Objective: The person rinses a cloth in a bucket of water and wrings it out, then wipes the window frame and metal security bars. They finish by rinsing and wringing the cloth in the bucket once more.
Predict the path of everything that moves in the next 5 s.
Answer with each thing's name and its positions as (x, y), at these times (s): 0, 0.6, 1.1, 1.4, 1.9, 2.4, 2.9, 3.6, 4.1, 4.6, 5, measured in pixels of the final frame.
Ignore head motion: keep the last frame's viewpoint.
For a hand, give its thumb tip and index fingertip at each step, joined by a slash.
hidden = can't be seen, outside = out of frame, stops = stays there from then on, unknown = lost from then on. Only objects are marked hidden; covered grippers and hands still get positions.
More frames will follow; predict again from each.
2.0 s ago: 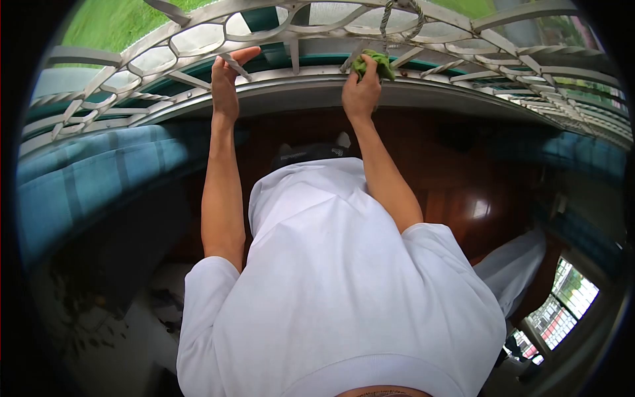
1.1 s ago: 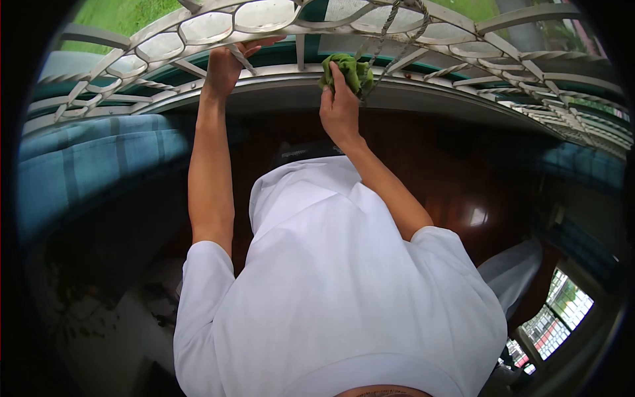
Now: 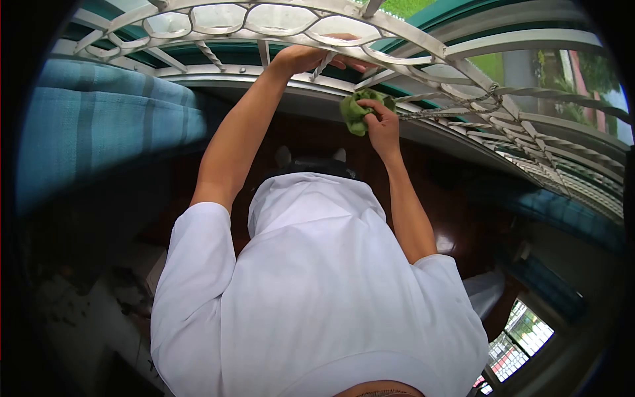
green cleaning cloth: (363, 108) (348, 96) (348, 71) (357, 64) (375, 51) (383, 90) (468, 30) hidden (518, 62) (506, 41) hidden
left hand: (338, 42)/(360, 45) (348, 99)/(346, 85) (365, 76)/(366, 68) (368, 66)/(368, 72) (367, 63)/(375, 67) (387, 95)/(387, 88) (473, 20)/(463, 18) unknown
right hand: (369, 111)/(363, 98) (392, 115)/(398, 100) (386, 151)/(385, 143) (386, 142)/(386, 134) (383, 132)/(382, 123) (398, 124)/(394, 115) (402, 137)/(400, 127) (389, 131)/(387, 118) (456, 97)/(480, 57) (487, 127)/(501, 97) (454, 138)/(447, 126)

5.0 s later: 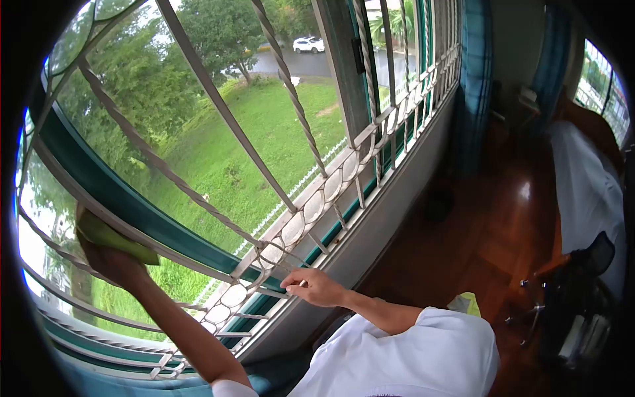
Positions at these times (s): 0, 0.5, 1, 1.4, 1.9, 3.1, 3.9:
green cleaning cloth: (112, 239) (119, 236) (83, 231) (47, 224) hidden hidden hidden
left hand: (93, 213)/(86, 202) (124, 233)/(94, 222) (85, 230)/(60, 210) unknown
right hand: (288, 286)/(284, 284) (295, 281)/(292, 283) (283, 274)/(283, 273) (93, 251)/(74, 209) unknown

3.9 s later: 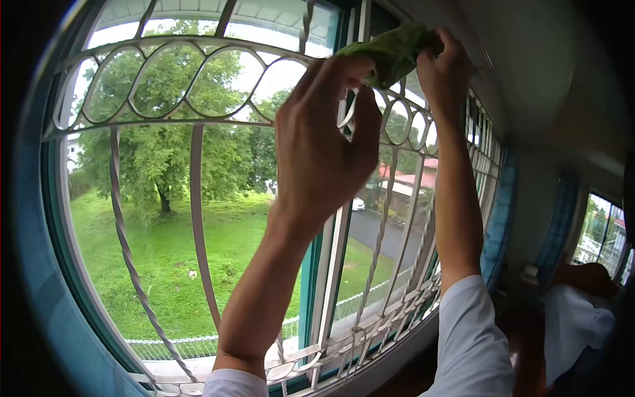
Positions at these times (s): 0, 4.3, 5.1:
green cleaning cloth: (392, 55) hidden (349, 317)
left hand: (361, 87)/(372, 70) (314, 162)/(313, 147) (319, 174)/(318, 161)
right hand: (411, 40)/(414, 33) (364, 188)/(351, 186) (330, 324)/(330, 315)

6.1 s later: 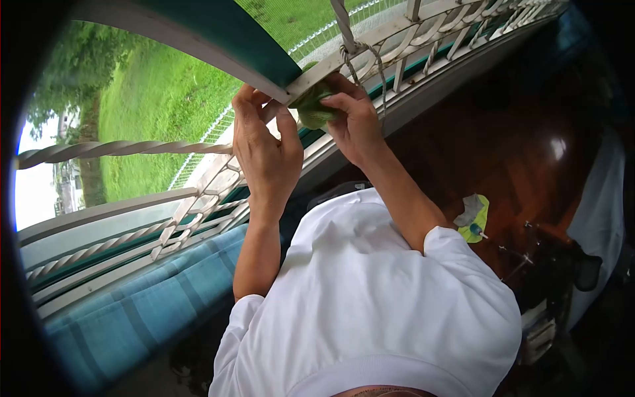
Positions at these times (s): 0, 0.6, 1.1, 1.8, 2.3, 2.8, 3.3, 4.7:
green cleaning cloth: (316, 102) (330, 134) (333, 116) (333, 130) (331, 125) (325, 167) hidden hidden
left hand: (281, 107)/(262, 79) (310, 147)/(305, 129) (312, 125)/(293, 104) (291, 131)/(289, 109) (296, 135)/(281, 103) (318, 184)/(301, 146) unknown
right hand: (325, 98)/(316, 73) (348, 120)/(335, 116) (347, 101)/(330, 98) (342, 125)/(333, 120) (337, 120)/(327, 112) (338, 157)/(322, 154) (294, 169)/(287, 163) unknown

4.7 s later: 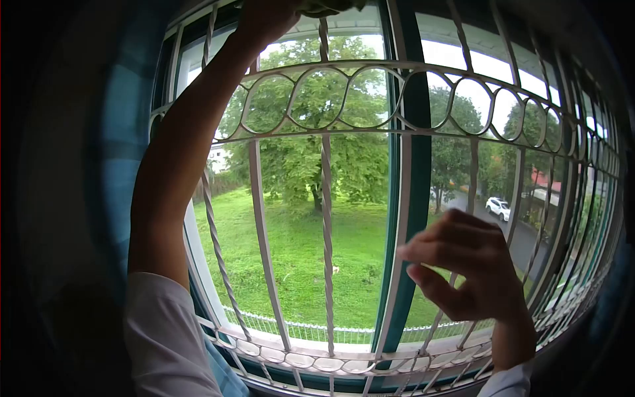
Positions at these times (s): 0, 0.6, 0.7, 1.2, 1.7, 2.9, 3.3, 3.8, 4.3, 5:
green cleaning cloth: (327, 7) (338, 23) (322, 24) (266, 27) (277, 32) hidden (281, 21) outside (319, 7) (352, 6)
left hand: outside outside/(317, 5) outside/(318, 8) outside (191, 14)/(192, 17) (187, 42)/(185, 47) (184, 41)/(182, 48) (183, 44)/(181, 49) (181, 42)/(181, 47) (188, 47)/(188, 46)
right hand: (414, 265)/(414, 258) (283, 59)/(292, 50) (280, 35)/(290, 30) (267, 5)/(270, 9) (285, 24)/(300, 30) (297, 6)/(304, 1) (276, 13)/(284, 11) outside (301, 6)/(301, 3) outside

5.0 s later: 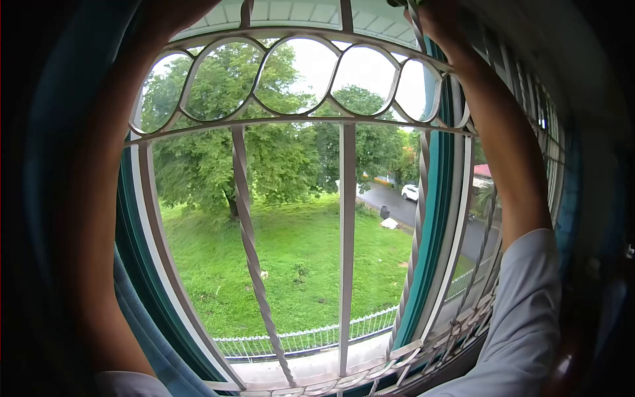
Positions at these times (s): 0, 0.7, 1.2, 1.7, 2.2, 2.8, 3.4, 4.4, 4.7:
green cleaning cloth: (402, 3) (403, 4) (422, 24) (412, 11) outside (403, 10) (396, 19) (403, 13) (406, 10)
left hand: outside (385, 8)/outside (393, 2)/outside (398, 8)/outside (408, 3)/outside (394, 15)/outside (394, 28)/(395, 12) outside (392, 9)/outside
right hand: outside outside (433, 16)/outside outside outside (405, 2)/outside (397, 0)/outside outside outside

